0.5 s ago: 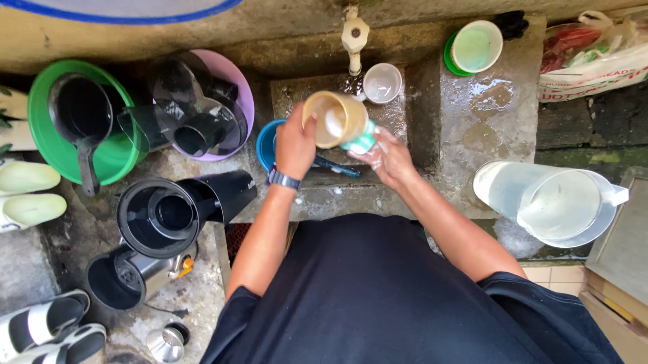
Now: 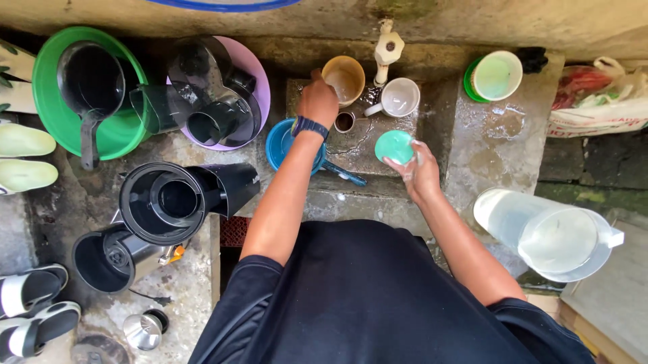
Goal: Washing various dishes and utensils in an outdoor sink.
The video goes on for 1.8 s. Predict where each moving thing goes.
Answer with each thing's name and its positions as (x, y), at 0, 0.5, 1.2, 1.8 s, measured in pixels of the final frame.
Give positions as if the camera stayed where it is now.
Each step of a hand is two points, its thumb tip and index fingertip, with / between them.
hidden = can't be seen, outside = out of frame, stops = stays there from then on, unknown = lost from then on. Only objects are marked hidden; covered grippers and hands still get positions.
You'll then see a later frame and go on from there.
tan mug: (342, 81) (360, 94) stops
round green sponge: (395, 148) (393, 144) (383, 147) (366, 148)
left hand: (327, 85)/(320, 75) (342, 92)/(340, 77) (353, 103)/(344, 83) (319, 190)/(320, 182)
right hand: (412, 145)/(405, 138) (398, 146)/(396, 137) (388, 148)/(385, 137) (370, 149)/(368, 137)

